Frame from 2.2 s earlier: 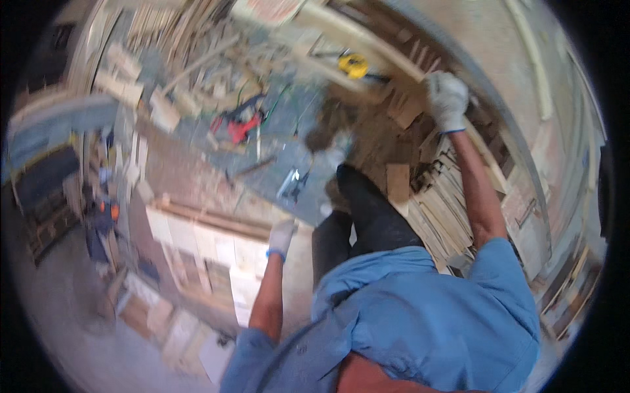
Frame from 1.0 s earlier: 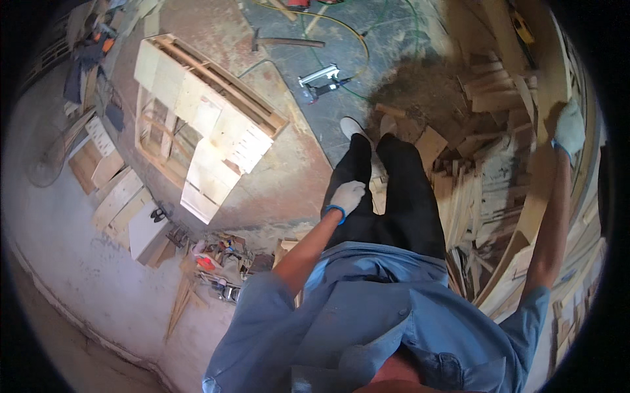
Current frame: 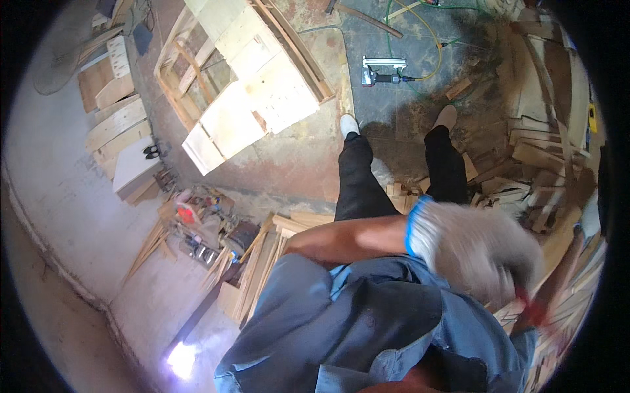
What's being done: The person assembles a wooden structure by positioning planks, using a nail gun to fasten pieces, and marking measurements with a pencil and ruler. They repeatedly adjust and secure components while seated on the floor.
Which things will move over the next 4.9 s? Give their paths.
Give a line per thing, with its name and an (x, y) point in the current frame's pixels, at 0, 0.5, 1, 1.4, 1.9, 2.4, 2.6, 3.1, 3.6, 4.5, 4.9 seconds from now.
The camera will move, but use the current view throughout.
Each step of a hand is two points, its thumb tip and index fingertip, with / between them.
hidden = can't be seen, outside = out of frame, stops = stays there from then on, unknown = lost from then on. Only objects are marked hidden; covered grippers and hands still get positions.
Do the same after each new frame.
red carpenter pencil: (537, 314) (326, 145) (337, 152) (329, 143) (323, 108) (321, 98) (320, 98) (291, 115) (272, 124) (323, 97) (311, 107)
left hand: (507, 286)/(518, 270) (321, 161)/(328, 157) (293, 165)/(296, 157) (287, 121)/(292, 111) (292, 109)/(299, 102) stops
right hand: (592, 179)/(599, 179) (329, 153)/(326, 149) (332, 163)/(329, 162) (326, 150)/(324, 148) (320, 116)/(319, 112) (319, 104)/(319, 98) (316, 105)/(318, 99) (290, 122)/(292, 116) (274, 129)/(276, 125) (319, 103)/(319, 97) (306, 111)/(308, 105)

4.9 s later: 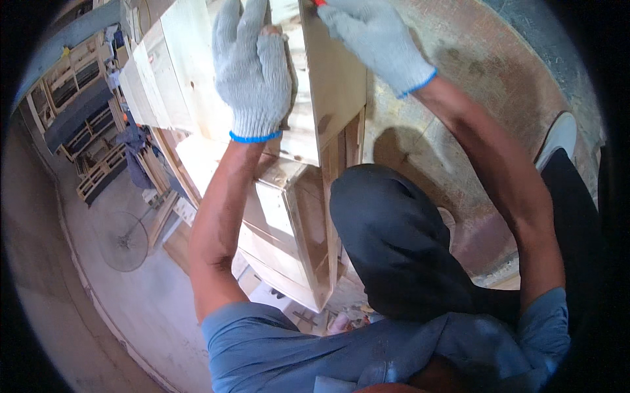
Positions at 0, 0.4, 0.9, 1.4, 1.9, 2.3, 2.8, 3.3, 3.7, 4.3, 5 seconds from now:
red carpenter pencil: (319, 3) (330, 134) (330, 151) (331, 143) (324, 141) outside (325, 58) (330, 147) (328, 149) (398, 3) hidden
pale rectangular plywood panel: (264, 64) (264, 64) (264, 64) (264, 64) (264, 64) (264, 64) (264, 64) (264, 64) (264, 64) (258, 49) hidden
left hand: (271, 31)/(263, 3) (268, 27)/outside (268, 25)/outside (266, 24)/outside (267, 33)/(260, 6) (270, 35)/(261, 8) (271, 30)/(264, 2) (265, 27)/outside (267, 27)/outside (301, 50)/(252, 8) unknown
right hand: (320, 17)/(319, 16) (338, 147)/(336, 135) (339, 166)/(336, 150) (343, 147)/(345, 134) (336, 134)/(344, 123) outside (317, 4)/(313, 13) (339, 159)/(340, 148) (340, 158)/(343, 147) (409, 12)/(422, 18) unknown

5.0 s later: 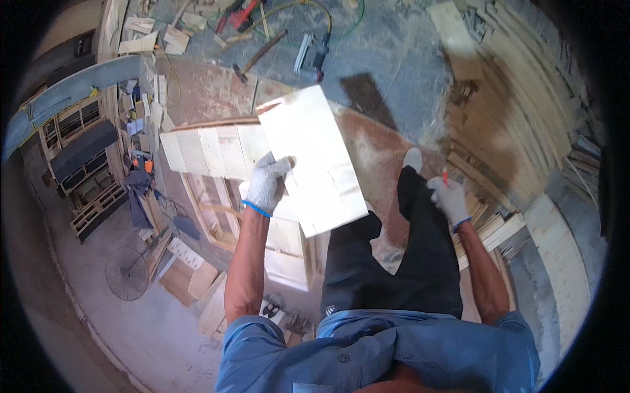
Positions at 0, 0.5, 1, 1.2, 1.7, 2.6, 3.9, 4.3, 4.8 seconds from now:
red carpenter pencil: (445, 178) (401, 128) hidden hidden hidden hidden hidden hidden hidden
pale rectangular plywood panel: (313, 160) (347, 115) outside hidden hidden hidden hidden hidden hidden
left hand: (290, 158)/(292, 147) (306, 96)/(318, 92) outside outside outside unknown
right hand: (434, 181)/(431, 187) (385, 134)/(381, 150) unknown

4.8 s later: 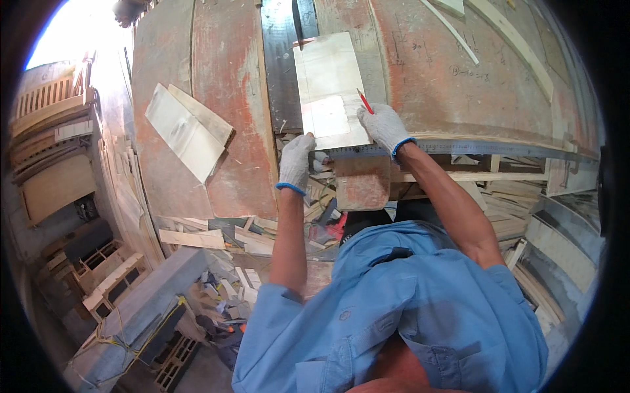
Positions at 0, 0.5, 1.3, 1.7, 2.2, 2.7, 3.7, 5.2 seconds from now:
red carpenter pencil: (365, 102) (367, 119) (359, 98) (357, 101) (354, 92) (352, 82) (347, 56) (323, 17)
pale rectangular plywood panel: (331, 91) (332, 106) (329, 83) (328, 84) (327, 77) (324, 69) (323, 49) (307, 23)
left hand: (310, 133)/(317, 144) (310, 149)/(313, 162) (310, 125)/(310, 139) (308, 127)/(312, 139) (332, 142)/(328, 135) (346, 129)/(342, 125) (348, 99)/(340, 99) (342, 51)/(332, 55)
right hand: (358, 109)/(365, 123) (359, 126)/(368, 138) (354, 106)/(360, 114) (352, 109)/(362, 115) (350, 101)/(360, 110) (345, 92)/(355, 100) (341, 65)/(349, 71) (328, 25)/(332, 26)

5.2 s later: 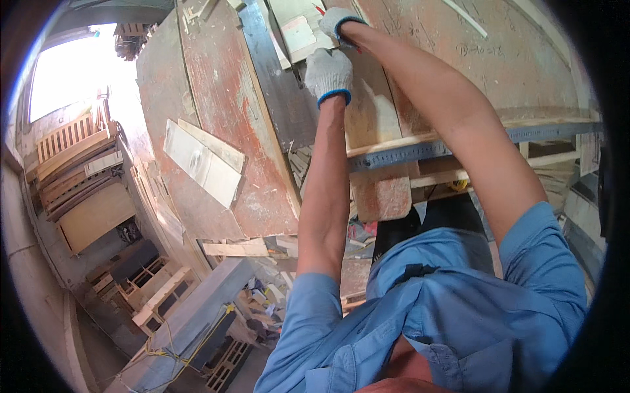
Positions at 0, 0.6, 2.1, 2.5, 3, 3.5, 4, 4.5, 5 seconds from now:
red carpenter pencil: (321, 11) (454, 94) hidden hidden hidden hidden hidden hidden hidden
pale rectangular plywood panel: (303, 22) (413, 93) (457, 270) (474, 271) (486, 276) (483, 294) (467, 286) (445, 286) (442, 290)
left hand: (345, 47)/(337, 53) (414, 145)/(417, 137) (480, 278)/(477, 272) (498, 272)/(496, 268) (502, 276)/(498, 269) (497, 288)/(493, 280) (477, 294)/(473, 290) (456, 293)/(455, 289) (455, 295)/(454, 291)
right hand: (328, 18)/(334, 18) (448, 99)/(453, 110) (412, 187)/(408, 172) (405, 183)/(388, 171) (471, 234)/(472, 228) (487, 289)/(488, 283) (464, 280)/(465, 275) (440, 275)/(437, 273) (435, 281)/(430, 277)

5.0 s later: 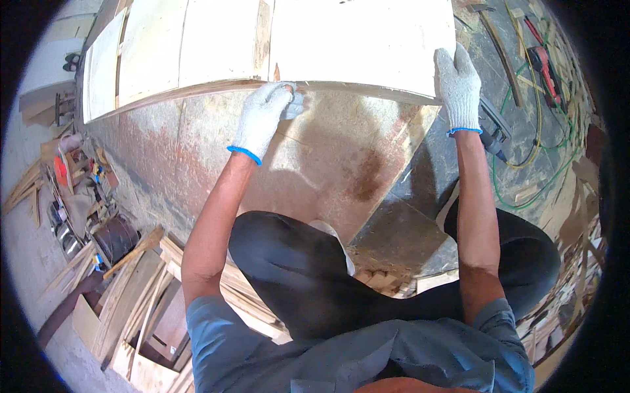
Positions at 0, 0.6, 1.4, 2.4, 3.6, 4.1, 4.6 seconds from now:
pale rectangular plywood panel: (360, 47) (370, 43) (382, 55) (375, 49) (379, 57) (373, 47) (379, 49)
left hand: (290, 88)/(297, 91) (341, 75)/(362, 44) (328, 75)/(355, 47) (337, 74)/(360, 49) (326, 79)/(353, 53) (332, 78)/(354, 51) (337, 97)/(348, 68)
right hand: (441, 51)/(447, 45) (442, 42)/(446, 40) (439, 1)/outside (447, 40)/(449, 36) (442, 40)/(442, 37) (456, 64)/(454, 56) (456, 66)/(457, 61)

